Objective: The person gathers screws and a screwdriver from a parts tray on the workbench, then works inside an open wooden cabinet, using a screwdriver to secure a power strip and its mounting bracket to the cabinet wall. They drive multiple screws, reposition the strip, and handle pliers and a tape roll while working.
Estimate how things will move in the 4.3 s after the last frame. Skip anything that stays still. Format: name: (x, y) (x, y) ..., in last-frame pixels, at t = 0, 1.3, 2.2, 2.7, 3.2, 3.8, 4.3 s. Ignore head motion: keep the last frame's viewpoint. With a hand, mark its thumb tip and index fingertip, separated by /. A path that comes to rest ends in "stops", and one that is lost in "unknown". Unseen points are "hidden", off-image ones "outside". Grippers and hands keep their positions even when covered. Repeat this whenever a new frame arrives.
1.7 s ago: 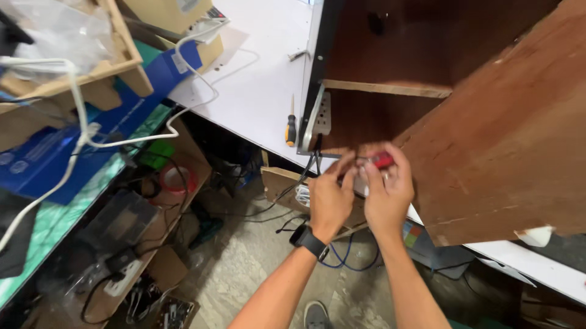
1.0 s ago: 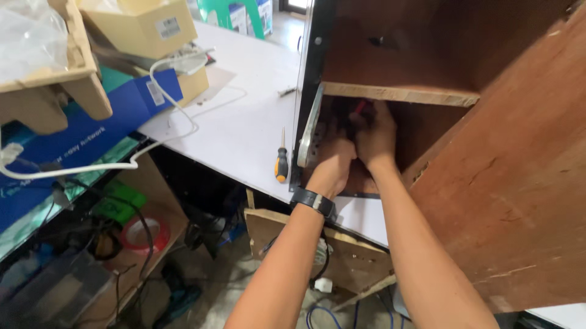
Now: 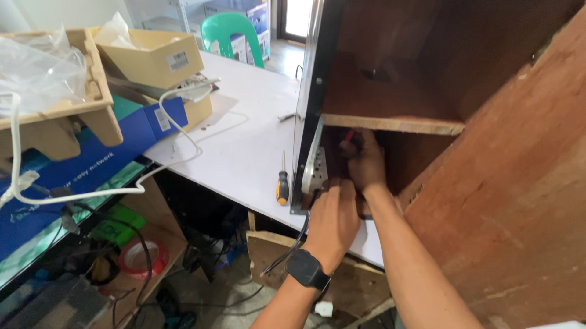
left hand: (348, 197)/(348, 191) (342, 168)/(330, 143) (342, 171)/(330, 143) (342, 169)/(332, 138) (340, 174)/(327, 132) (344, 173)/(325, 124) (343, 168)/(328, 122)

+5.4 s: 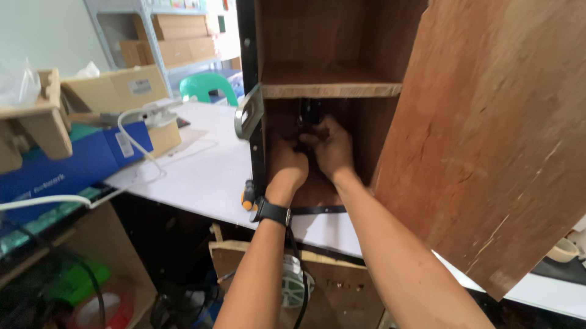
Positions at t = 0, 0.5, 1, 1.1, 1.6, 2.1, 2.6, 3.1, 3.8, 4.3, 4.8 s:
left hand: (304, 139)/(302, 122) (302, 148)/(275, 115) (306, 156)/(289, 129) (309, 161)/(288, 129) (306, 154)/(280, 114) (300, 148)/(266, 100) (300, 146)/(276, 102) (301, 148)/(282, 114) (302, 150)/(292, 113) (290, 204)/(285, 209) (247, 195)/(234, 184)
right hand: (303, 136)/(311, 129) (302, 135)/(313, 129) (304, 139)/(313, 130) (309, 139)/(311, 127) (310, 135)/(314, 128) (306, 133)/(316, 128) (313, 140)/(304, 137) (306, 140)/(304, 138) (323, 155)/(323, 148) (321, 187)/(323, 168) (316, 187)/(328, 155)

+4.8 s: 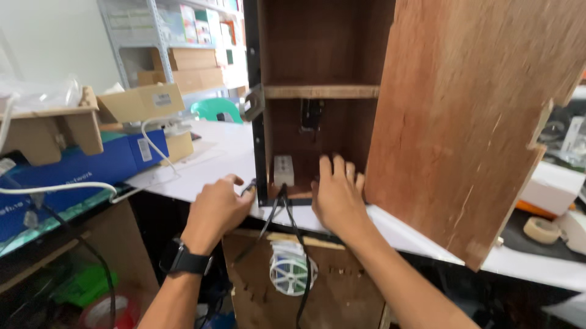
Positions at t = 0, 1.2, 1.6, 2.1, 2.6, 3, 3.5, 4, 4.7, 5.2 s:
orange and black screwdriver: (248, 188) (339, 128) (336, 132) (336, 130) (328, 125) (318, 123) stops
left hand: (251, 193)/(239, 185) (319, 142)/(322, 130) (318, 156)/(321, 141) (315, 158)/(320, 146) (318, 173)/(315, 170) (327, 195)/(323, 184) (327, 191)/(320, 190) (324, 128)/(312, 119) (328, 116)/(322, 108) (322, 121)/(316, 106)
right hand: (314, 186)/(324, 156) (335, 139)/(352, 106) (332, 136)/(338, 109) (333, 136)/(338, 106) (324, 128)/(331, 102) (317, 128)/(321, 112) (317, 127)/(324, 116) (311, 125)/(315, 115) (317, 112)/(317, 92) (309, 110)/(314, 91)

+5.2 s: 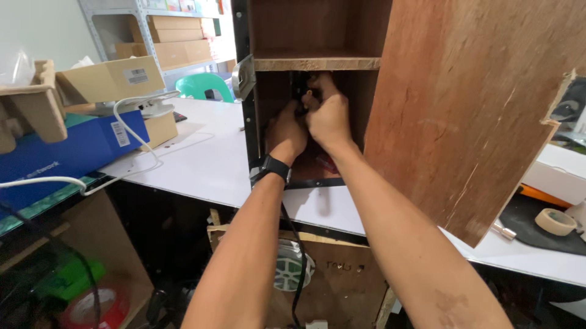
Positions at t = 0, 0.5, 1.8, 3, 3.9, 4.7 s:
orange and black screwdriver: (311, 96) (316, 100) (363, 148) (343, 108) (337, 103) (348, 110)
left hand: (315, 97)/(309, 80) (323, 104)/(326, 87) (290, 130)/(310, 136) (331, 117)/(334, 108) (312, 145)/(318, 140) (250, 154)/(215, 102)
right hand: (301, 85)/(306, 63) (308, 102)/(314, 74) (378, 140)/(384, 131) (335, 113)/(350, 86) (332, 103)/(344, 66) (347, 111)/(366, 76)

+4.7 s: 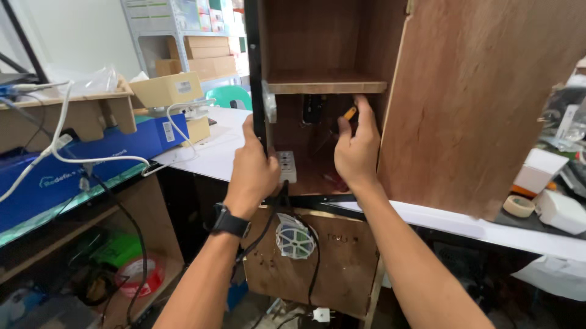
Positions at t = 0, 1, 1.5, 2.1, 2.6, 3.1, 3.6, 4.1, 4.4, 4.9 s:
orange and black screwdriver: (345, 118) (338, 124) (337, 126) (328, 122) (325, 117) (321, 113) (331, 118) (332, 116) (332, 115) (323, 118)
left hand: (270, 150)/(246, 111) (312, 146)/(303, 140) (309, 147)/(303, 137) (310, 148)/(311, 137) (329, 178)/(323, 173) (328, 178)/(321, 173) (331, 185)/(324, 168) stops
right hand: (345, 119)/(359, 93) (335, 127)/(340, 105) (334, 127)/(338, 104) (326, 127)/(329, 104) (323, 118)/(325, 103) (315, 117)/(323, 104) (318, 119)/(330, 107) (319, 116)/(335, 108) (311, 110)/(329, 103) (330, 138)/(318, 127)

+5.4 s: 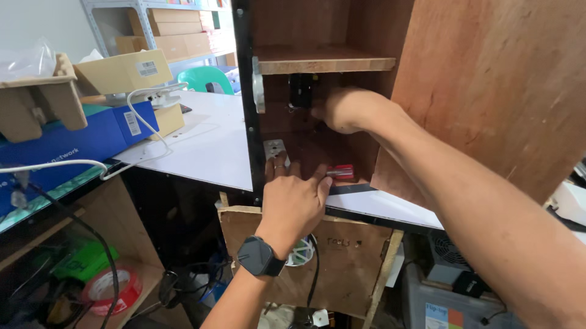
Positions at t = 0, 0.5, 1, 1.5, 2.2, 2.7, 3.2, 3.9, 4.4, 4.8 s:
right hand: (320, 117)/(316, 113) (312, 124)/(317, 118) (318, 126)/(305, 119) (312, 127)/(307, 119) (316, 126)/(319, 126) (324, 129)/(318, 123) (314, 119)/(320, 119) (323, 125)/(315, 118) (304, 128)/(312, 120) (311, 126)/(319, 130)

